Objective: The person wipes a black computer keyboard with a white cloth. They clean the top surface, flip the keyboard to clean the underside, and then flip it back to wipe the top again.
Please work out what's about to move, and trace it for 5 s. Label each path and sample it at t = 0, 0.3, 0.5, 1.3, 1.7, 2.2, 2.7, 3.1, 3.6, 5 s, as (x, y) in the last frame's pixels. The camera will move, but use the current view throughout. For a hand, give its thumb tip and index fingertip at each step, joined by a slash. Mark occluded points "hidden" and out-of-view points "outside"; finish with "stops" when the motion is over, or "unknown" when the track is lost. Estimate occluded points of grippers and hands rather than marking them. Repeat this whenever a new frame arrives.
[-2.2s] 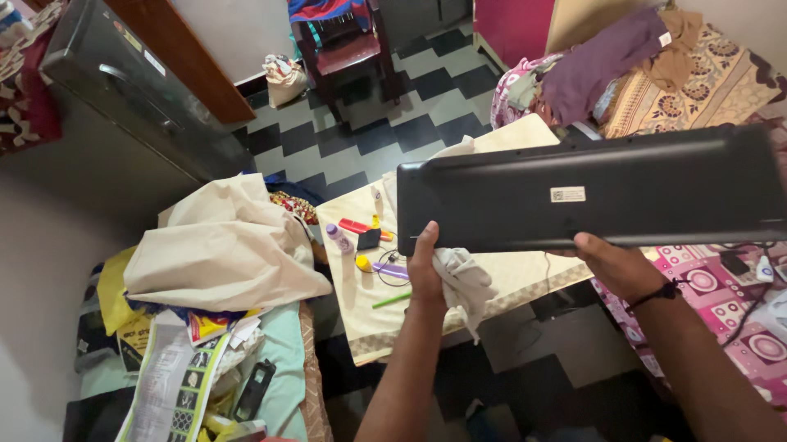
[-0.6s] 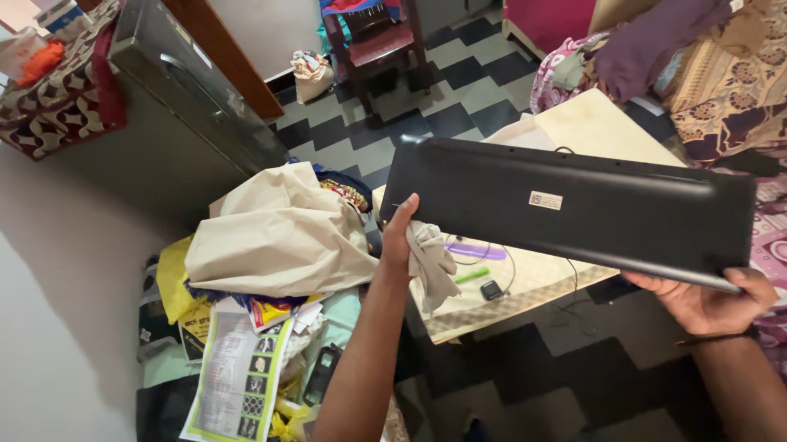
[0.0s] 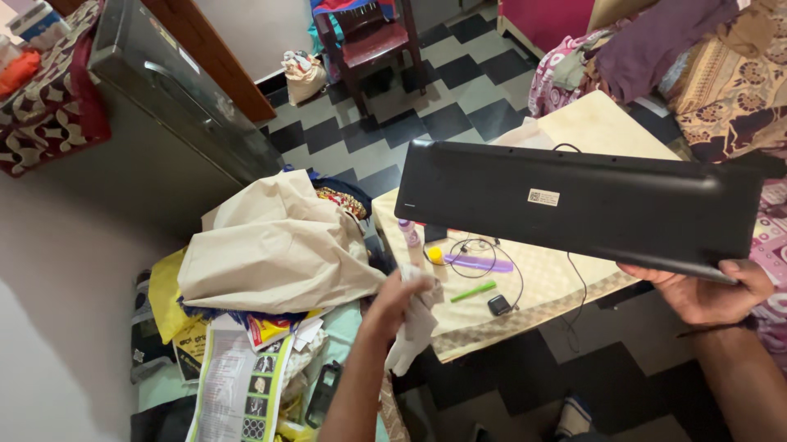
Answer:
black wired keyboard: (566, 203) (575, 189) (589, 175) (602, 124) (583, 94) (579, 57) (586, 71) (586, 95) (615, 107) (644, 127)
white wiping cloth: (416, 322) (433, 316) (418, 279) (499, 214) (505, 193) (498, 170) (536, 175) (552, 196) (545, 234) (695, 119)
left hand: (428, 280)/(428, 278) (418, 293)/(416, 285) (403, 250)/(381, 250) (439, 175)/(463, 170) (436, 156)/(457, 153) (447, 139)/(459, 130) (483, 163)/(480, 153) (494, 181)/(490, 171) (551, 231)/(520, 230) (711, 124)/(663, 109)
right hand: (726, 264)/(687, 214) (740, 235)/(699, 188) (755, 206)/(709, 166) (764, 121)/(709, 95) (729, 70)/(670, 46) (713, 12)/(645, 1) (657, 51)/(618, 53) (637, 88)/(605, 88) (666, 103)/(630, 99) (693, 122)/(674, 127)

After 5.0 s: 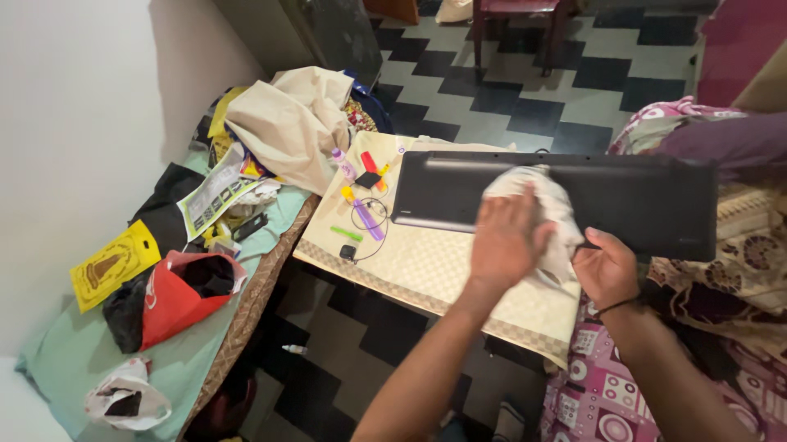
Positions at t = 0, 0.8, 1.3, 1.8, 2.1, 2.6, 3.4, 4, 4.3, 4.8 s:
black wired keyboard: (550, 201) (521, 220) (505, 258) (476, 241) (447, 168) outside outside (517, 11) (505, 16) (513, 94)
white wiping cloth: (544, 211) (524, 248) (388, 251) (354, 265) (320, 207) (326, 105) (400, 156) outside outside outside
left hand: (553, 226)/(525, 181) (530, 274)/(522, 230) (389, 250)/(370, 214) (325, 223)/(337, 215) (289, 157)/(310, 151) (273, 49)/(275, 30) (402, 112)/(409, 118) outside outside outside
right hand: (595, 230)/(576, 222) (569, 266)/(553, 254) (542, 302)/(531, 268) (519, 281)/(505, 248) (517, 210)/(503, 181) (481, 41)/(472, 12) outside (552, 59)/(552, 29) (529, 61)/(542, 22) (524, 135)/(533, 104)

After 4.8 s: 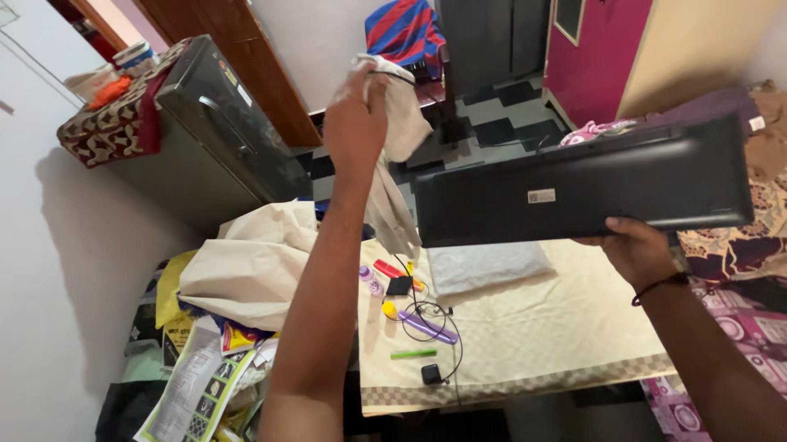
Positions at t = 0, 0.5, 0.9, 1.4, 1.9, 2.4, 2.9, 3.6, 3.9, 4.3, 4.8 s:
black wired keyboard: (572, 190) (583, 248) (584, 281) (591, 291) (583, 306) (589, 315) (595, 323) (592, 311) (590, 311) (590, 316) (608, 317)
white wiping cloth: (397, 135) (449, 258) (455, 302) (450, 324) (461, 362) (448, 362) (441, 363) (461, 295) (461, 296) (448, 279) (478, 306)
left hand: (381, 78)/(372, 66) (451, 211)/(446, 206) (449, 274)/(439, 273) (435, 299)/(425, 297) (464, 326)/(442, 310) (463, 313)/(450, 313) (437, 312)/(430, 304) (467, 310)/(461, 289) (476, 311)/(470, 292) (455, 279)/(444, 273) (484, 313)/(481, 298)
right hand: (612, 220)/(593, 192) (615, 281)/(599, 256) (611, 310)/(596, 293) (626, 317)/(607, 301) (626, 331)/(605, 317) (644, 334)/(624, 321) (655, 343)/(637, 321) (640, 342)/(625, 319) (639, 343)/(625, 317) (642, 348)/(622, 318) (677, 325)/(646, 300)

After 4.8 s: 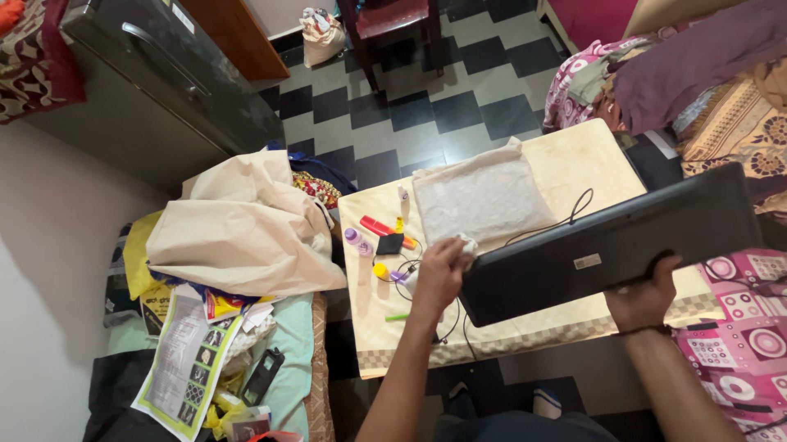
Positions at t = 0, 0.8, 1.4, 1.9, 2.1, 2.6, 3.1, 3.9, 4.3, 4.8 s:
black wired keyboard: (603, 252) (589, 250) (588, 250) (572, 248) (570, 247) (565, 238) (551, 233) (555, 240) (557, 248) (562, 242)
white wiping cloth: (462, 249) (573, 231) (552, 244) (568, 166) (577, 137) (526, 186) (528, 122) (533, 130) (601, 159) (544, 149)
left hand: (469, 256)/(465, 241) (578, 242)/(574, 227) (557, 255)/(554, 238) (568, 166)/(563, 153) (575, 139)/(574, 122) (528, 178)/(521, 171) (534, 124)/(526, 109) (537, 132)/(531, 122) (607, 176)/(608, 151) (547, 149)/(539, 129)
right hand: (678, 258)/(645, 231) (658, 226)/(621, 208) (649, 218)/(614, 202) (631, 212)/(599, 203) (626, 212)/(596, 203) (614, 199)/(586, 196) (578, 199)/(565, 200) (551, 222)/(564, 212) (562, 226)/(571, 211) (560, 220)/(580, 215)

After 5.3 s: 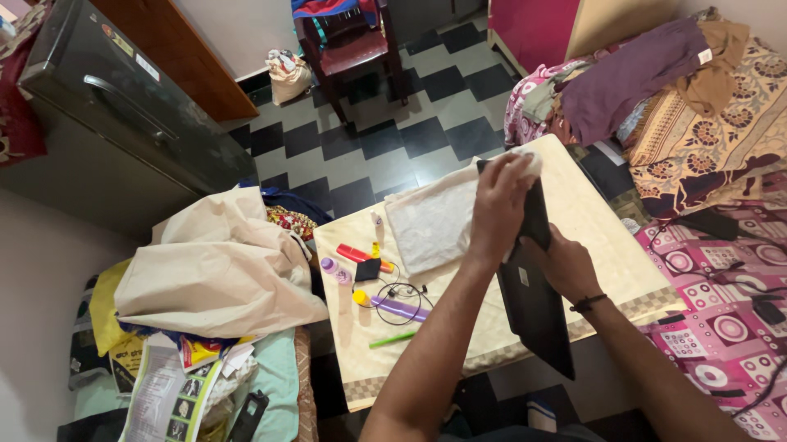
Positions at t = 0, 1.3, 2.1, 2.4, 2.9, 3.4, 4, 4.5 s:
black wired keyboard: (530, 270) (555, 216) (539, 261) (524, 267) (492, 235) (452, 227) (452, 216) (365, 236)
white wiping cloth: (526, 166) (446, 331) (497, 356) (496, 358) (507, 324) (524, 304) (465, 293) (423, 283)
left hand: (531, 180)/(530, 159) (527, 296)/(500, 257) (529, 299)/(527, 283) (509, 292)/(514, 288) (471, 259)/(467, 241) (501, 258)/(482, 243) (404, 245)/(410, 230) (384, 241)/(372, 234)
right hand: (526, 243)/(539, 234) (561, 219)/(574, 201) (501, 203)/(539, 201) (525, 203)/(548, 197) (586, 251)/(551, 235) (613, 237)/(566, 220) (583, 249)/(562, 248) (614, 312)/(588, 288)

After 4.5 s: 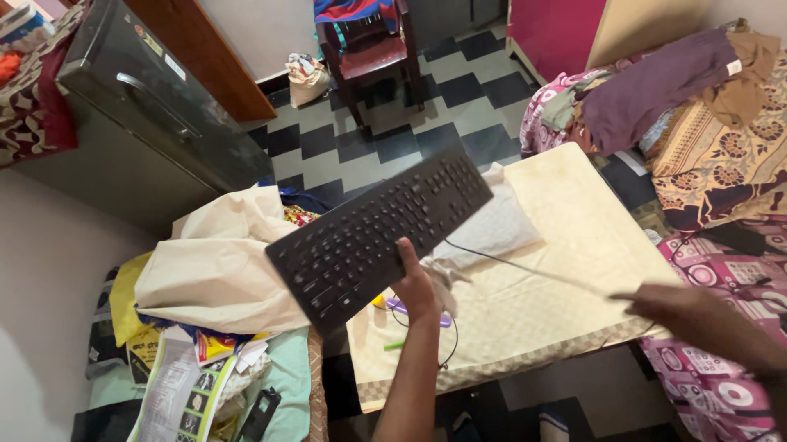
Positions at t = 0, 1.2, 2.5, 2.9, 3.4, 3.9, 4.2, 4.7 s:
black wired keyboard: (384, 236) (486, 231) (476, 246) (468, 253) (434, 213) (400, 237) (471, 244) (502, 260)
white wiping cloth: (440, 285) (491, 334) (476, 319) (456, 324) (470, 292) (449, 295) (468, 318) (483, 345)
left hand: (403, 241)/(391, 234) (418, 273)/(445, 252) (430, 260)/(436, 252) (416, 263)/(425, 247) (399, 247)/(407, 231) (402, 248)/(403, 240) (434, 255)/(435, 244) (435, 271)/(457, 254)
right hand: (635, 321)/(609, 296) (555, 200)/(549, 204) (526, 182)/(532, 163) (543, 195)/(536, 201) (511, 282)/(500, 273) (586, 273)/(558, 254) (562, 174)/(559, 155) (552, 225)/(537, 221)

